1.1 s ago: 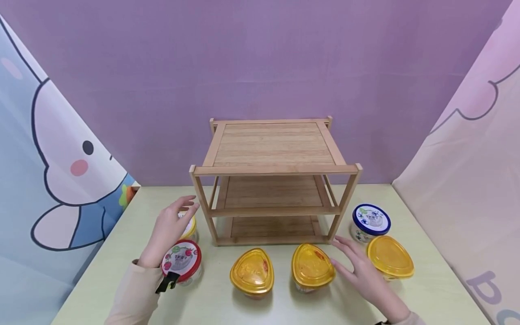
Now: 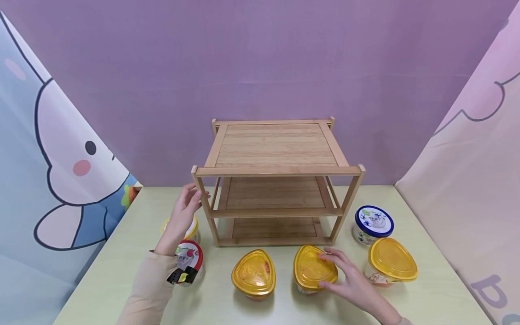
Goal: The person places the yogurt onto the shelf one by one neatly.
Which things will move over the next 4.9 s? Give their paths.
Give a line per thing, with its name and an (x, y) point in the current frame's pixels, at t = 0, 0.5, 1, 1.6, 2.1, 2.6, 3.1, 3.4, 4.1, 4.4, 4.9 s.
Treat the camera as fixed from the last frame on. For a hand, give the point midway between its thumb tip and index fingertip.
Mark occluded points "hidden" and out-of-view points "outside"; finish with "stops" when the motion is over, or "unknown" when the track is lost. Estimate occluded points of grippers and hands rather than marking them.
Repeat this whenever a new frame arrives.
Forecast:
peach yogurt cup with orange lid: (314, 270) (315, 268) (312, 267) (311, 267) (311, 267) (311, 266) (313, 262) (313, 258) (308, 234) (304, 218) (292, 184)
right hand: (316, 271) (315, 271) (313, 269) (312, 268) (312, 270) (311, 271) (314, 268) (315, 262) (311, 236) (310, 218) (298, 182)

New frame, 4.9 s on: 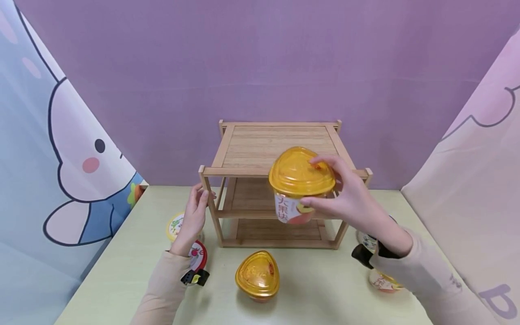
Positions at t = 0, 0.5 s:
peach yogurt cup with orange lid: (300, 185) (279, 152)
right hand: (306, 183) (284, 143)

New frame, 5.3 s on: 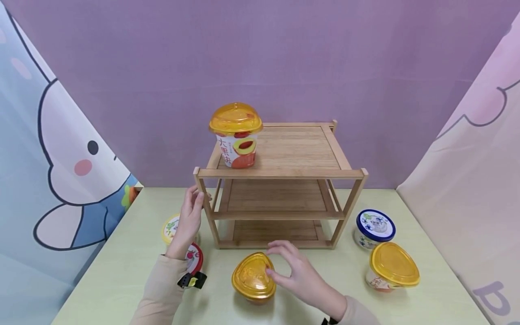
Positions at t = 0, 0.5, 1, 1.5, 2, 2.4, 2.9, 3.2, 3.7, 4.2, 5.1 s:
peach yogurt cup with orange lid: (254, 277) (254, 277) (255, 278) (255, 277) (257, 277) (257, 276) (257, 277) (257, 277) (258, 276) (261, 271) (285, 243)
right hand: (265, 264) (261, 278) (257, 285) (260, 283) (262, 280) (261, 281) (261, 282) (260, 282) (260, 283) (264, 277) (290, 245)

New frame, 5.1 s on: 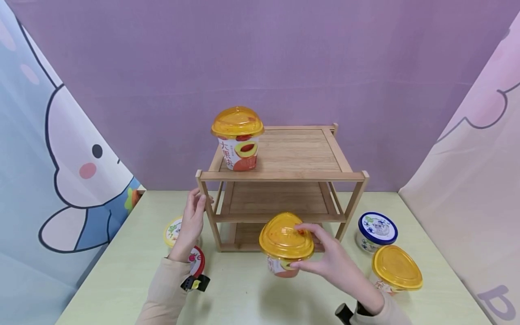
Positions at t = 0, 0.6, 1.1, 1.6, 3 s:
peach yogurt cup with orange lid: (286, 245) (305, 216) (321, 186) (326, 158) (323, 139)
right hand: (292, 247) (313, 215) (331, 184) (337, 151) (331, 127)

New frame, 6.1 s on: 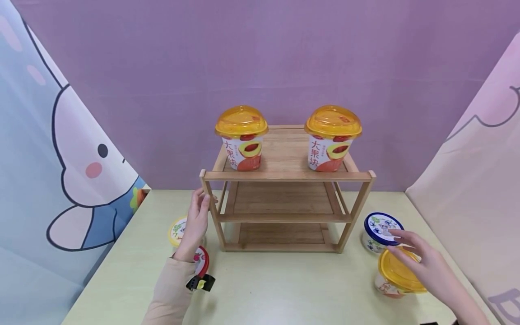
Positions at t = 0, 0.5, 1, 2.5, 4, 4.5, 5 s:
right hand: (389, 241) (395, 256) (400, 266) (393, 273) (405, 278) (402, 279) (400, 278)

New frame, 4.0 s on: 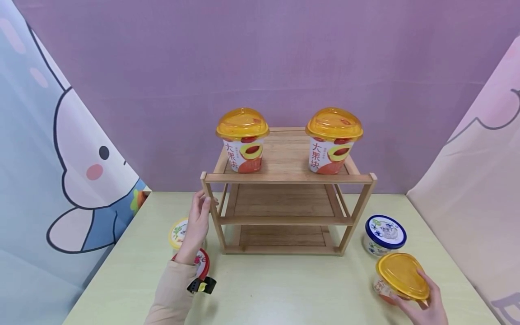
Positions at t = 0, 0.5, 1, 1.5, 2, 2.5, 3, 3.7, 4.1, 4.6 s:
peach yogurt cup with orange lid: (400, 279) (401, 279) (400, 277) (393, 267) (371, 252) (343, 237) (317, 224) (280, 214) (267, 212) (258, 209)
right hand: (407, 282) (404, 282) (402, 282) (397, 273) (377, 257) (348, 242) (321, 226) (283, 213) (270, 209) (260, 202)

